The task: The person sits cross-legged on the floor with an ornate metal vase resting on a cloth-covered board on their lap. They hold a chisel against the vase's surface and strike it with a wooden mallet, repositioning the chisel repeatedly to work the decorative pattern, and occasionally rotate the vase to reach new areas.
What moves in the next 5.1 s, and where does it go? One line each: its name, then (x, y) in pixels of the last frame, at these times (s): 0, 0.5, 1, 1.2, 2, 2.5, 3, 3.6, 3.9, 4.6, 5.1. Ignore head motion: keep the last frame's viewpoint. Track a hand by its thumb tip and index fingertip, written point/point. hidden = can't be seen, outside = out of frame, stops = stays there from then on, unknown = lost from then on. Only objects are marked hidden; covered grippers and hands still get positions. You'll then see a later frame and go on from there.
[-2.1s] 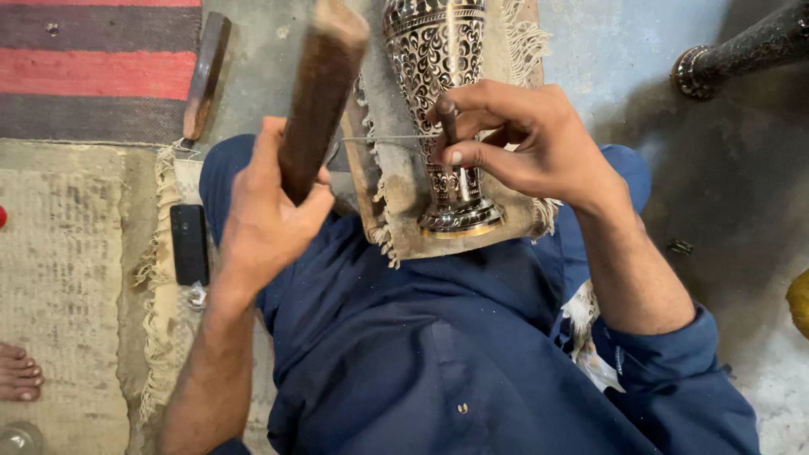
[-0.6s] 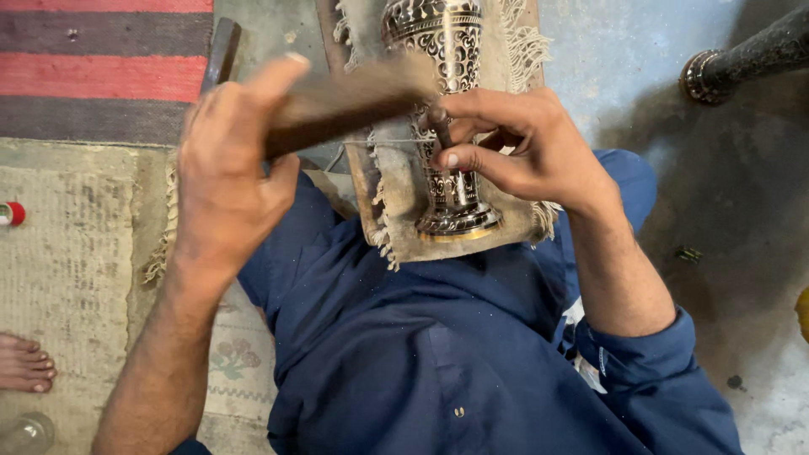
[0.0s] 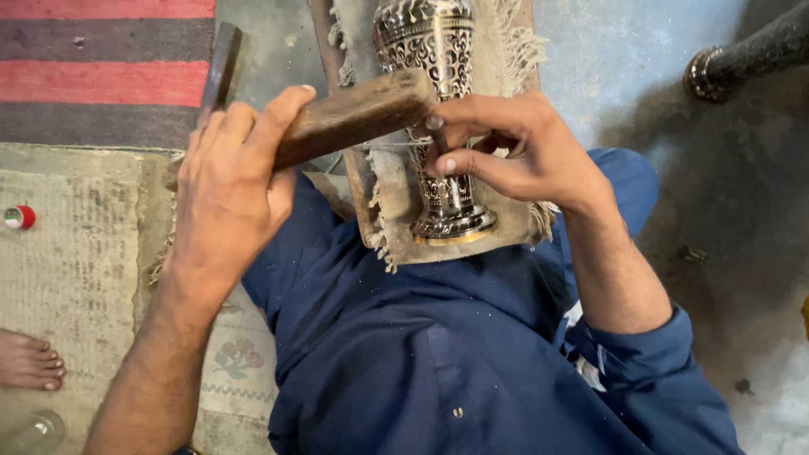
wooden mallet stick: (310, 131) (306, 144) (296, 141) (301, 127) (330, 118) (299, 93) (319, 112) (314, 91) (312, 114) (336, 121) (281, 128)
small metal chisel: (439, 140) (437, 152) (464, 136) (463, 136) (461, 138) (462, 132) (464, 135) (467, 136) (467, 143) (467, 143) (574, 70)
left hand: (274, 163)/(301, 91) (272, 169)/(296, 112) (299, 187)/(283, 119) (307, 182)/(289, 106) (287, 154)/(330, 64) (299, 140)/(297, 40) (298, 156)/(322, 71) (314, 132)/(323, 30) (288, 131)/(331, 58) (298, 164)/(327, 70) (284, 186)/(269, 120)
right hand: (445, 163)/(431, 110) (441, 175)/(429, 134) (464, 161)/(447, 116) (463, 159)/(449, 117) (460, 162)/(457, 126) (461, 155)/(452, 114) (463, 156)/(453, 118) (467, 157)/(454, 123) (468, 162)/(462, 137) (465, 161)/(452, 120) (550, 92)/(561, 55)

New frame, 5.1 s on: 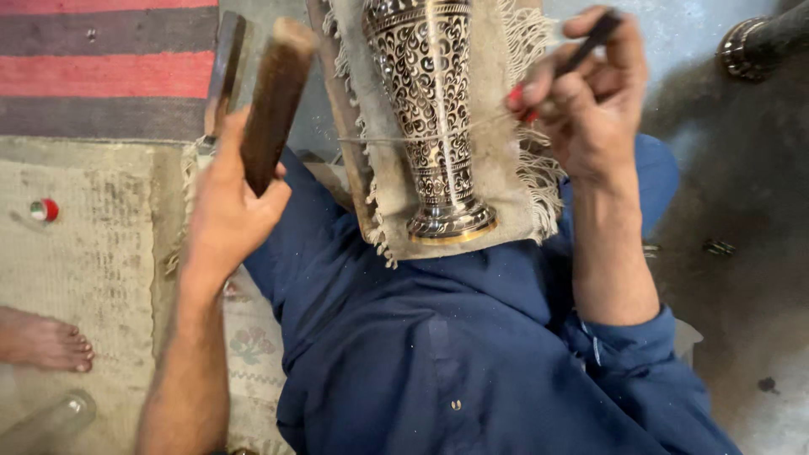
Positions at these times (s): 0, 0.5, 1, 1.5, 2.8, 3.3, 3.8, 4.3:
wooden mallet stick: (271, 124) (272, 171) (253, 179) (273, 165) (203, 127) (242, 144) (197, 117) (248, 138)
small metal chisel: (575, 57) (567, 125) (526, 116) (366, 150) (354, 153) stops
left hand: (274, 185)/(256, 117) (336, 171)/(323, 139) (461, 249)/(461, 253) (291, 192)/(278, 159) (266, 180)/(221, 122) (257, 174)/(230, 112) (257, 170)/(225, 101) (252, 166)/(231, 99)
right hand: (548, 82)/(561, 40) (552, 144)/(576, 93) (517, 125)/(532, 77) (373, 176)/(349, 122) (361, 177)/(345, 126) (362, 168)/(347, 118) (365, 169)/(346, 118) (366, 169)/(348, 124)

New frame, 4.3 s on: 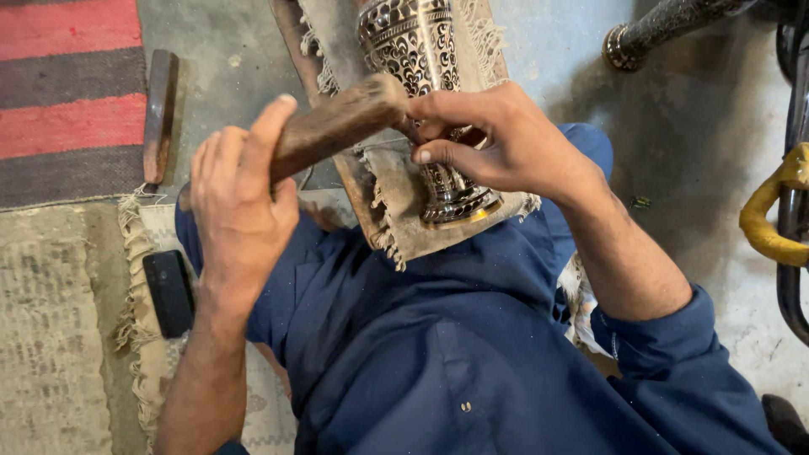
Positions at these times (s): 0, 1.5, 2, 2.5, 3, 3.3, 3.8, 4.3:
wooden mallet stick: (303, 139) (274, 112) (300, 107) (342, 119) (332, 112) (268, 84) (345, 130) (294, 157)
small metal chisel: (415, 134) (447, 125) (444, 121) (450, 124) (450, 122) (454, 123) (455, 130) (478, 114)
left hand: (285, 176)/(282, 104) (315, 176)/(285, 132) (306, 163)/(313, 82) (304, 158)/(311, 84) (299, 143)/(301, 67) (307, 153)/(294, 66) (306, 171)/(294, 95) (314, 199)/(285, 139)
right hand: (420, 153)/(405, 111) (451, 150)/(436, 101) (451, 148)/(439, 96) (455, 145)/(444, 97) (460, 142)/(443, 97) (462, 143)/(446, 97) (466, 149)/(447, 106) (480, 135)/(464, 92)

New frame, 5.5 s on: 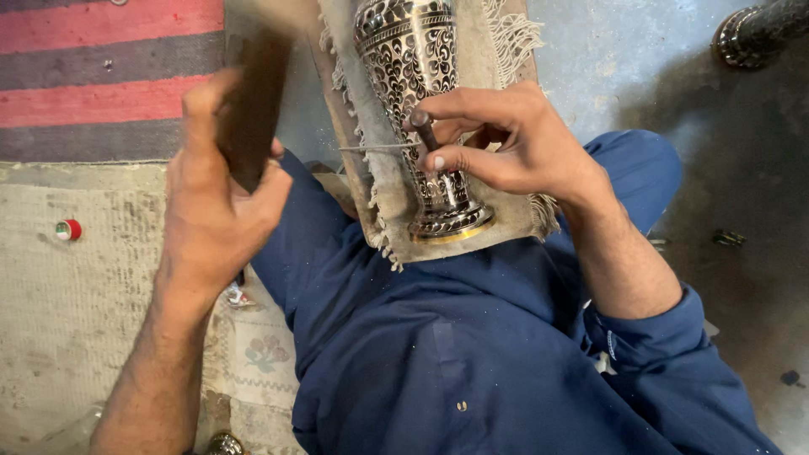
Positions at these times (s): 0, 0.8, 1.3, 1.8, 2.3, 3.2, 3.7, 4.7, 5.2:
wooden mallet stick: (253, 114) (297, 121) (294, 121) (212, 120) (321, 112) (353, 98) (310, 71) (353, 83) (266, 130)
small metal chisel: (429, 139) (434, 137) (437, 133) (432, 154) (456, 133) (457, 133) (459, 130) (464, 132) (611, 39)
left hand: (274, 171)/(268, 94) (262, 153)/(268, 70) (260, 165)/(267, 84) (285, 169)/(255, 96) (289, 167)/(286, 95) (291, 138)/(316, 50) (293, 147)/(316, 56) (305, 133)/(314, 30) (263, 183)/(245, 117)
right hand: (435, 161)/(418, 109) (442, 157)/(422, 113) (446, 157)/(428, 112) (452, 167)/(423, 131) (460, 150)/(445, 108) (460, 151)/(449, 116) (461, 147)/(445, 112) (467, 151)/(451, 111) (590, 53)/(604, 25)

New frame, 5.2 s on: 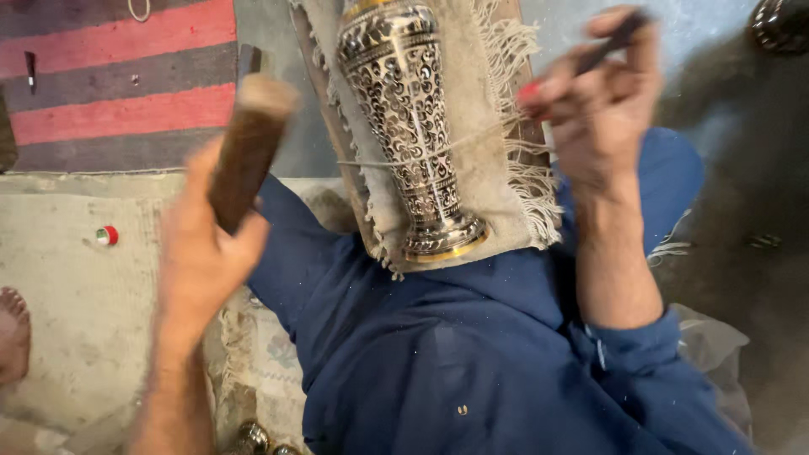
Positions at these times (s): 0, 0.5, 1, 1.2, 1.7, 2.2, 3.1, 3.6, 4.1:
wooden mallet stick: (244, 167) (316, 291) (290, 298) (275, 289) (275, 289) (275, 289) (322, 272) (194, 218) (60, 79)
small metal chisel: (594, 57) (581, 224) (494, 234) (482, 199) (451, 202) (443, 140) outside outside outside
left hand: (251, 211)/(229, 152) (343, 290)/(332, 241) (332, 271)/(332, 262) (260, 181)/(263, 171) outside outside (361, 260)/(350, 255) (233, 234)/(238, 218) (223, 147)/(191, 116)
right hand: (570, 73)/(587, 40) (572, 232)/(569, 222) (466, 206)/(489, 230) (453, 180)/(473, 197) (411, 197)/(436, 122) (397, 143)/(423, 132) outside outside (248, 0)/outside

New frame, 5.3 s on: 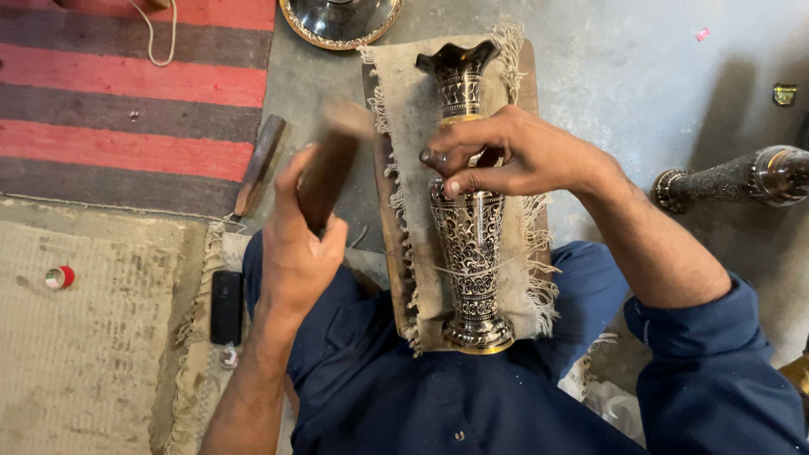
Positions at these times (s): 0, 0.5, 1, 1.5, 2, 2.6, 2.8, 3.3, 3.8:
wooden mallet stick: (324, 179) (340, 178) (337, 177) (322, 183) (354, 187) (396, 163) (394, 169) (382, 157) (390, 160)
small metal chisel: (439, 166) (440, 165) (435, 163) (434, 158) (456, 158) (464, 161) stops
left hand: (333, 216)/(324, 151) (323, 208)/(320, 146) (330, 205)/(310, 145) (335, 208)/(322, 154) (356, 228)/(335, 172) (349, 211)/(351, 139) (353, 210)/(337, 135) (340, 193)/(336, 130) (341, 197)/(337, 126)
right hand: (452, 190)/(430, 156) (452, 190)/(423, 161) (451, 191)/(423, 163) (445, 182)/(419, 148) (470, 185)/(448, 146) (474, 185)/(451, 147) (475, 186)/(451, 150) (477, 185)/(448, 149) (474, 187)/(456, 171)

